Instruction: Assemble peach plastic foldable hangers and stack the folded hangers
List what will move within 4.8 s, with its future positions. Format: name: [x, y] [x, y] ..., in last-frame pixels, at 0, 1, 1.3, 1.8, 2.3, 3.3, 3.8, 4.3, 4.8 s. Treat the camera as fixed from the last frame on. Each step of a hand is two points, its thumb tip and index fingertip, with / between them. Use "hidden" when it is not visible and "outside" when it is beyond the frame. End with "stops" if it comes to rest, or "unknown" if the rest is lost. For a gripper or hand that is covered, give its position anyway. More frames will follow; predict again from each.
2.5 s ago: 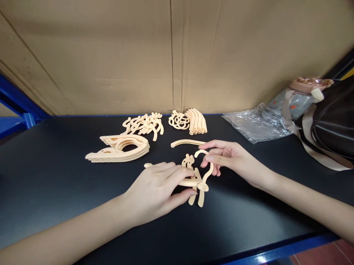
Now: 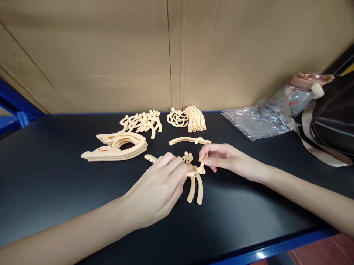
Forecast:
peach plastic hanger hook: [202, 152] [206, 154] [205, 154] [207, 156] [206, 155] [209, 154] [208, 155] [207, 154] [190, 137]
peach plastic long hanger arm: [174, 168] [182, 175] [181, 176] [181, 175] [178, 173] [180, 177] [178, 177] [178, 178] [174, 169]
left hand: [183, 177]/[195, 174] [189, 179]/[195, 175] [189, 180]/[194, 175] [191, 180]/[196, 176] [185, 179]/[199, 172] [187, 179]/[197, 164] [184, 179]/[195, 169] [184, 181]/[196, 170] [185, 170]/[187, 161]
right hand: [203, 162]/[202, 164] [204, 161]/[204, 165] [204, 161]/[203, 165] [204, 165]/[202, 167] [204, 164]/[202, 167] [202, 163]/[204, 168] [202, 165]/[204, 169] [201, 165]/[203, 169] [208, 149]/[197, 140]

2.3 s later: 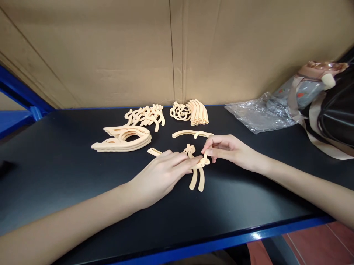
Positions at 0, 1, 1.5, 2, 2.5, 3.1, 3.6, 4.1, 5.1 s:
peach plastic hanger hook: [207, 146] [210, 145] [209, 146] [208, 145] [192, 129] [173, 122] [172, 127] [180, 132] [182, 133]
peach plastic long hanger arm: [180, 162] [182, 166] [180, 166] [180, 167] [177, 158] [155, 164] [153, 168] [155, 172] [157, 173]
peach plastic long hanger arm: [192, 132] [192, 132] [192, 132] [192, 132] [192, 132] [199, 136] [200, 146] [200, 148] [199, 154]
left hand: [187, 168]/[200, 161] [189, 167]/[198, 154] [186, 167]/[196, 158] [186, 170]/[197, 160] [187, 159]/[188, 151] [177, 149]/[179, 135] [174, 139]/[182, 139] [180, 145]/[188, 146] [183, 152]/[189, 152]
right hand: [205, 153]/[203, 157] [203, 153]/[205, 158] [202, 154]/[205, 159] [202, 154]/[204, 159] [210, 140]/[199, 132] [212, 137]/[205, 137] [205, 144]/[208, 148] [205, 148]/[206, 147] [202, 158]/[208, 153]

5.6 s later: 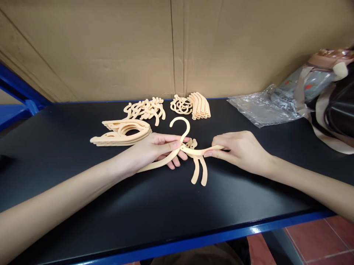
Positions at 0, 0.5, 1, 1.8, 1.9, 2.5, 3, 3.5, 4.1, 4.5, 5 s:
peach plastic hanger hook: [186, 125] [187, 126] [193, 131] [211, 123] [213, 118] [206, 129] [206, 136] [204, 140] stops
peach plastic long hanger arm: [159, 163] [160, 163] [165, 165] [194, 161] [197, 155] [205, 140] [206, 143] [204, 146] [199, 148] [201, 150] [205, 158]
peach plastic long hanger arm: [203, 152] [204, 149] [205, 141] [214, 118] [217, 114] [208, 122] [209, 129] [206, 135] [194, 136] [195, 137] [202, 134]
peach plastic notched hanger extension: [196, 163] [196, 163] [196, 163] [196, 163] [196, 163] [196, 163] [196, 163] [195, 193] [200, 173] [186, 179] [190, 165]
peach plastic notched hanger extension: [204, 164] [204, 164] [204, 164] [204, 164] [204, 164] [204, 164] [204, 164] [200, 195] [187, 185] stops
left hand: [183, 143]/[193, 142] [184, 143]/[193, 144] [189, 153]/[195, 162] [194, 167]/[198, 162] [193, 159]/[197, 154] [184, 146]/[186, 126] [190, 160]/[196, 155] [199, 185]/[199, 181] [191, 196]/[204, 185] [196, 196]/[207, 187] [189, 155]/[185, 156]
right hand: [206, 154]/[220, 156] [206, 150]/[227, 154] [206, 144]/[207, 131] [214, 136]/[219, 138] [219, 133]/[222, 134] [218, 131]/[213, 135] [216, 133]/[210, 125] [213, 138]/[207, 129] [207, 152]/[200, 146] [204, 159]/[200, 149] [208, 161]/[208, 160]

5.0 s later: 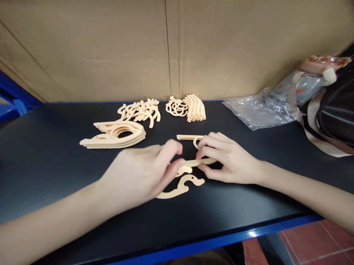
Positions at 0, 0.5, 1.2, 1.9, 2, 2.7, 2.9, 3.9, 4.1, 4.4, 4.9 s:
peach plastic hanger hook: [195, 142] [194, 141] [191, 135] [190, 144] [188, 148] [191, 140] [191, 140] [192, 143] stops
peach plastic long hanger arm: [195, 137] [196, 135] [195, 129] [192, 135] [189, 139] [192, 130] [192, 129] [193, 133] stops
peach plastic notched hanger extension: [180, 171] [165, 154] [168, 166] [169, 167] [172, 168] [171, 164] [171, 164] [172, 166] stops
left hand: [180, 159]/[176, 160] [174, 158]/[159, 163] [172, 166]/[160, 180] [175, 170]/[159, 182] [175, 172]/[160, 183] [175, 164]/[158, 179] [174, 164]/[159, 179] [172, 170]/[161, 178] [172, 169]/[162, 176] [172, 170]/[162, 176] [172, 172]/[161, 177]

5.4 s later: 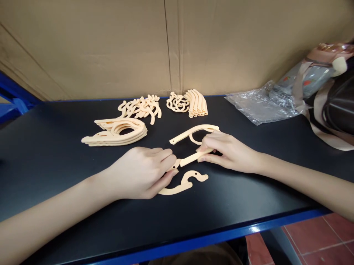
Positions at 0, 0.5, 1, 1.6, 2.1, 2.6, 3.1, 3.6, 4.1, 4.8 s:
peach plastic hanger hook: [192, 140] [191, 140] [179, 137] [177, 137] [175, 137] [179, 137] [182, 144] [178, 159] [172, 164] [171, 158]
peach plastic long hanger arm: [196, 156] [197, 151] [195, 156] [191, 155] [187, 153] [180, 152] [173, 159] [177, 143] [174, 140] [174, 142]
peach plastic long hanger arm: [194, 130] [191, 133] [178, 130] [177, 129] [176, 129] [184, 135] [187, 145] [178, 168] [174, 172] [173, 165]
peach plastic notched hanger extension: [174, 166] [170, 163] [178, 166] [180, 147] [172, 141] [164, 134] [172, 138] [180, 147] [176, 144] [176, 147]
peach plastic notched hanger extension: [183, 186] [183, 186] [183, 186] [183, 186] [183, 186] [183, 186] [183, 186] [183, 186] [183, 186] [214, 157]
left hand: [173, 169]/[163, 174] [173, 166]/[170, 164] [174, 169]/[178, 169] [170, 162]/[186, 159] [173, 160]/[187, 151] [169, 146]/[171, 141] [173, 155]/[175, 150] [172, 152]/[178, 154] [165, 148]/[173, 151] [164, 153]/[169, 158]
right hand: [199, 160]/[203, 158] [200, 157]/[202, 152] [202, 156]/[198, 140] [201, 152]/[195, 136] [200, 151]/[194, 137] [203, 152]/[199, 149] [203, 160]/[192, 157] [198, 173]/[188, 165] [198, 187]/[192, 167] [212, 148]/[216, 160]

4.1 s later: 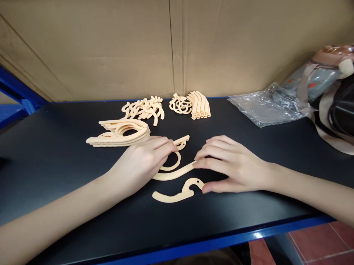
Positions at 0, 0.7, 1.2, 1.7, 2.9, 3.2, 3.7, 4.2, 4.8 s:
peach plastic long hanger arm: [177, 142] [178, 144] [181, 144] [182, 142] [184, 145] [187, 147] [190, 144] [193, 144] [193, 146]
peach plastic long hanger arm: [177, 174] [176, 167] [182, 168] [180, 167] [183, 167] [184, 164] [184, 164] [188, 162] [188, 163]
peach plastic notched hanger extension: [180, 146] [180, 149] [183, 149] [184, 148] [185, 148] [186, 150] [185, 149] [186, 150] [187, 152]
peach plastic notched hanger extension: [184, 194] [218, 160] [225, 155] [220, 153] [219, 151] [216, 149] [209, 153] [210, 155] [211, 159]
left hand: [169, 150]/[176, 153] [168, 155]/[173, 160] [179, 167]/[178, 160] [180, 172]/[176, 162] [191, 173]/[188, 166] [186, 168]/[182, 169] [185, 166]/[181, 168] [186, 166]/[184, 168] [186, 168]/[185, 169]
right hand: [202, 190]/[196, 169] [216, 151]/[219, 163] [217, 164]/[223, 160] [219, 160]/[223, 158] [213, 159]/[219, 158] [213, 156]/[215, 158] [213, 156]/[213, 165] [214, 158]/[209, 165] [216, 164]/[203, 162]

